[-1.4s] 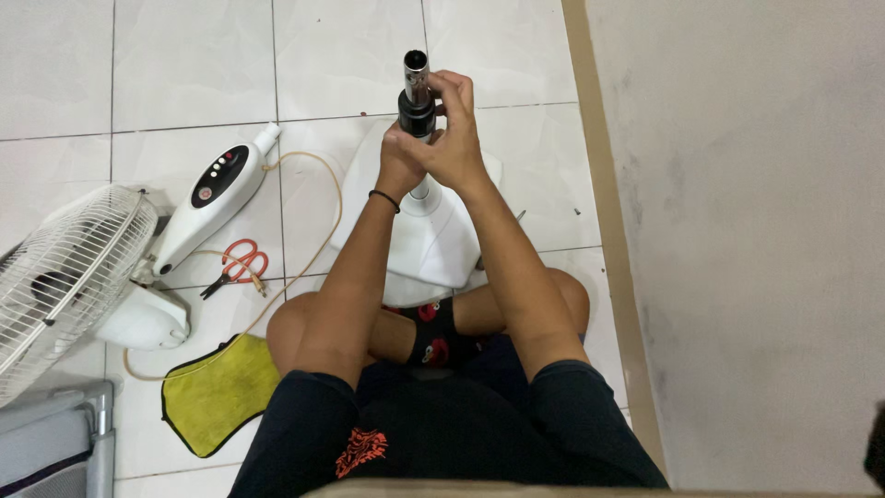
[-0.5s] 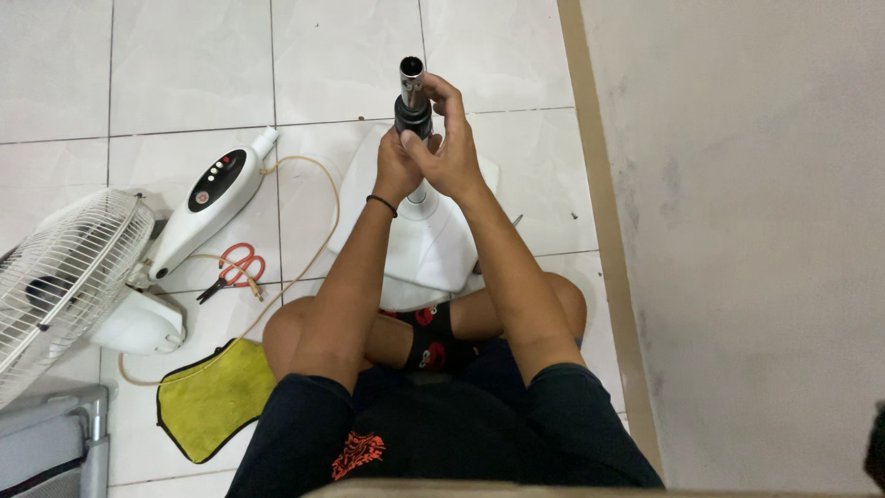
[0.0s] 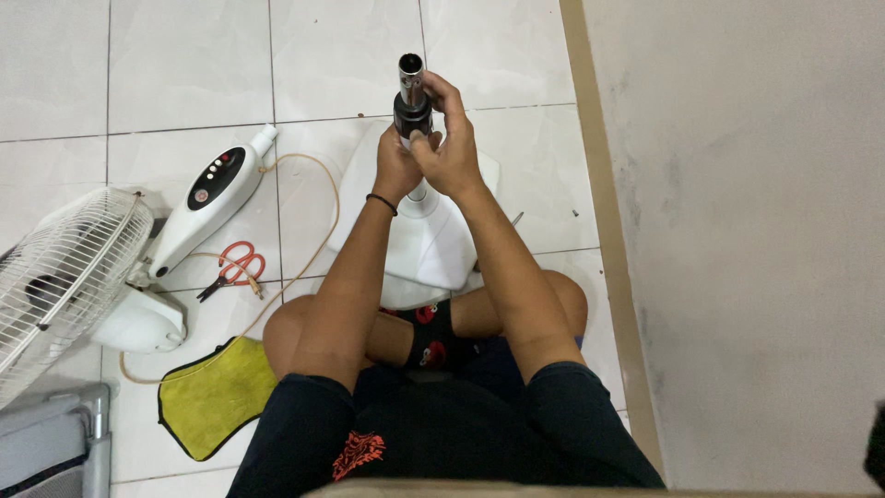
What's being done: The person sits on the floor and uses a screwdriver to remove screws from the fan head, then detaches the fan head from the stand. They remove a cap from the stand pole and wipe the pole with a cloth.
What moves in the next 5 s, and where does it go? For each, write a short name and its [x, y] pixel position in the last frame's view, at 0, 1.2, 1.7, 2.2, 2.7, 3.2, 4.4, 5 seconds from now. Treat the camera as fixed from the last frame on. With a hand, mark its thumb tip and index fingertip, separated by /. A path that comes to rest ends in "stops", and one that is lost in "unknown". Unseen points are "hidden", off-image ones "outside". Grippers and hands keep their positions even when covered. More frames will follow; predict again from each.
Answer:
black plastic pole cap: [412, 115] [393, 114] [394, 117] [400, 113] [403, 116] stops
right hand: [415, 135]/[424, 73] [392, 134]/[425, 86] [399, 138]/[419, 79] [393, 133]/[415, 79] [403, 125]/[405, 65] [386, 141]/[421, 66] [405, 138]/[421, 68] [402, 135]/[423, 56]

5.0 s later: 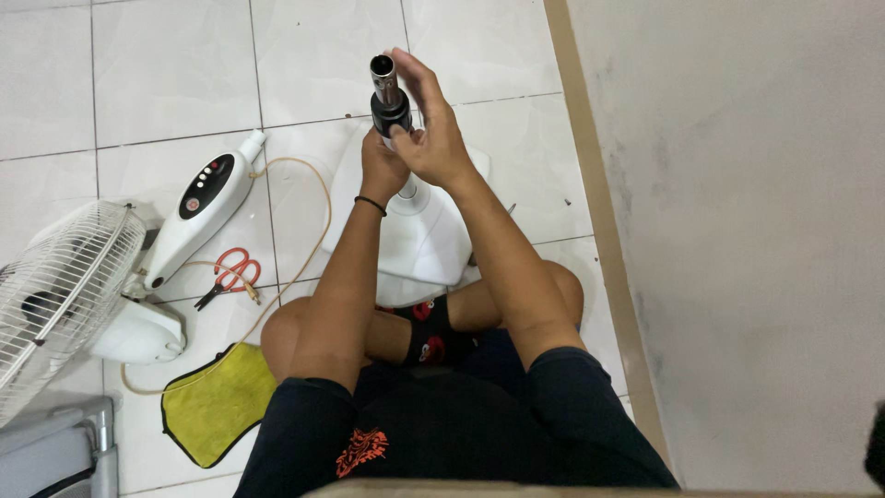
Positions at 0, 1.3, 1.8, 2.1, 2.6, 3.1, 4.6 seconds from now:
black plastic pole cap: [391, 115] [396, 106] [402, 116] [402, 116] [399, 119] [412, 129] [405, 123]
left hand: [419, 136]/[409, 134] [423, 140]/[415, 127] [427, 144]/[415, 129] [430, 148]/[415, 126] [428, 145]/[418, 132] [437, 147]/[426, 134] [428, 147]/[419, 127]
right hand: [384, 133]/[398, 53] [359, 97]/[382, 104] [368, 143]/[390, 84] [383, 124]/[392, 97] [360, 103]/[380, 101] [365, 49]/[394, 83] [359, 133]/[400, 97]

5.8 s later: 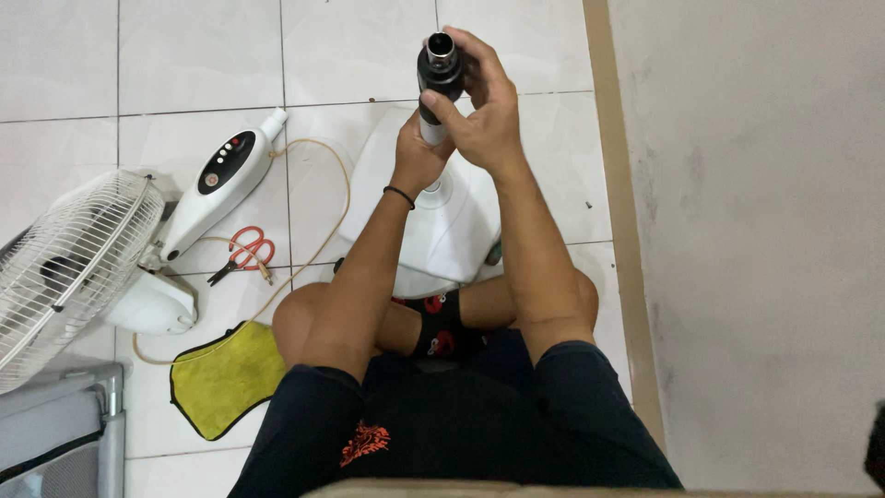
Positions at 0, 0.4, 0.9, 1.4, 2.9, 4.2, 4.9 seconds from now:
black plastic pole cap: [440, 75] [442, 55] [543, 40] [538, 127] [539, 221] stops
yellow and grey cloth: [224, 378] [224, 378] [224, 378] [224, 378] [218, 363] [424, 254] [485, 113]
left hand: [458, 131]/[447, 117] [460, 129]/[449, 122] [458, 128]/[446, 125] [450, 129]/[436, 127] [263, 360]/[245, 359] [414, 258]/[403, 226] [449, 127]/[448, 119]
right hand: [421, 96]/[445, 35] [430, 83]/[450, 16] [594, 23]/[538, 5] [527, 141]/[544, 105] [482, 209]/[483, 205] [460, 219]/[457, 221] [443, 122]/[436, 103]

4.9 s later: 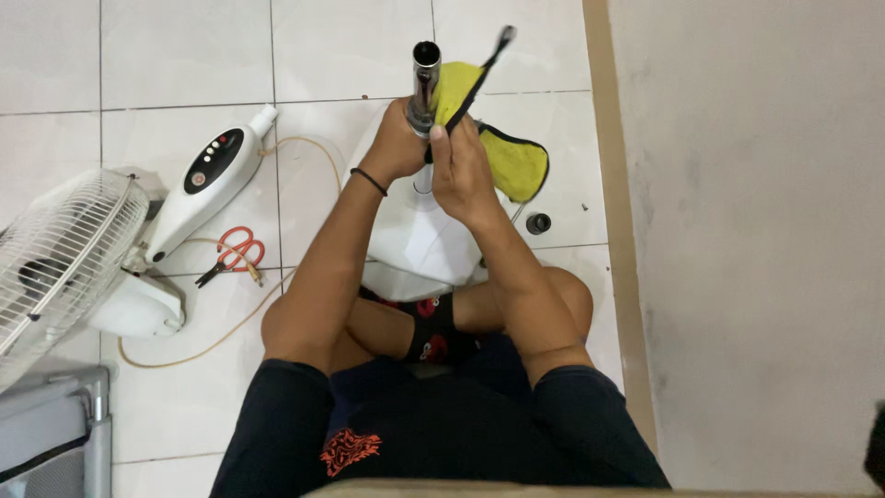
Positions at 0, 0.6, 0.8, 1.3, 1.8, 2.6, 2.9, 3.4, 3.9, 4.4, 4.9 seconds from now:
yellow and grey cloth: [484, 127] [447, 97] [461, 110] [486, 152] [405, 133] [413, 147] [423, 159] [483, 131] [503, 125] [509, 123] [412, 132]
white fan stand with chrome pole: [425, 166] [427, 170] [425, 169] [425, 163] [427, 171] [427, 180] [426, 182] [425, 166] [426, 165] [408, 148] [413, 168]
left hand: [447, 125]/[446, 116] [447, 128]/[439, 121] [445, 124]/[436, 118] [448, 123]/[435, 118] [424, 130]/[425, 122] [400, 115]/[424, 117] [424, 114]/[433, 122] [450, 110]/[442, 101] [443, 140]/[437, 109] [427, 112]/[399, 92] [418, 129]/[416, 112]
right hand: [440, 123]/[433, 102] [434, 129]/[427, 96] [429, 157]/[435, 122] [515, 169]/[496, 134] [396, 131]/[398, 107] [390, 115]/[403, 98] [403, 108]/[417, 97] [481, 125]/[472, 117] [545, 124]/[528, 97] [544, 130]/[522, 101] [392, 125]/[387, 95]

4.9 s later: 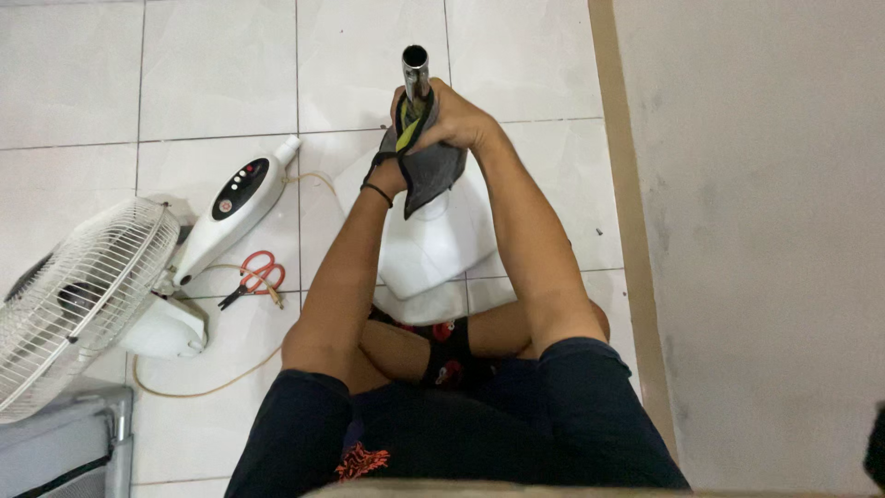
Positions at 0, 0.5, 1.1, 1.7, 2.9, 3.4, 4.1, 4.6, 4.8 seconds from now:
yellow and grey cloth: [423, 152] [417, 165] [414, 150] [427, 125] [442, 118] [437, 132] [420, 111] [433, 136] [441, 141]
left hand: [431, 157]/[429, 141] [437, 126]/[445, 120] [422, 126]/[431, 119] [452, 148]/[443, 126] [453, 154]/[442, 136] [449, 141]/[442, 114] [433, 124]/[447, 123] [443, 143]/[440, 136] [443, 143]/[439, 133]
right hand: [406, 151]/[402, 123] [392, 137]/[402, 118] [391, 95]/[414, 100] [410, 92]/[419, 67] [457, 69]/[421, 83] [432, 111]/[437, 95] [417, 74]/[435, 71] [456, 80]/[438, 101] [458, 124]/[449, 146]

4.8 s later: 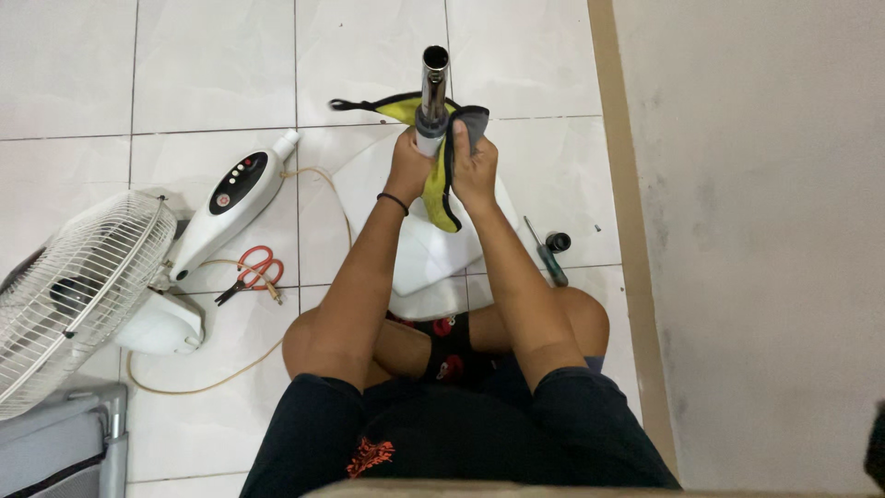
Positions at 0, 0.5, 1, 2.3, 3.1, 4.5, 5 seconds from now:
yellow and grey cloth: [445, 142] [439, 132] [430, 116] [455, 108] [462, 103] [467, 131] [561, 151]
white fan stand with chrome pole: [425, 192] [433, 186] [443, 193] [449, 193] [449, 189] [447, 195] [449, 176]
left hand: [446, 144]/[442, 134] [448, 160]/[443, 136] [447, 133]/[441, 124] [461, 135]/[462, 135] [478, 154]/[463, 127] [464, 138]/[456, 122] [429, 165]/[427, 128]
right hand: [462, 125]/[453, 148] [429, 112]/[417, 108] [431, 107]/[441, 78] [469, 71]/[468, 53] [481, 106]/[486, 78] [482, 101]/[481, 97] [601, 156]/[581, 125]

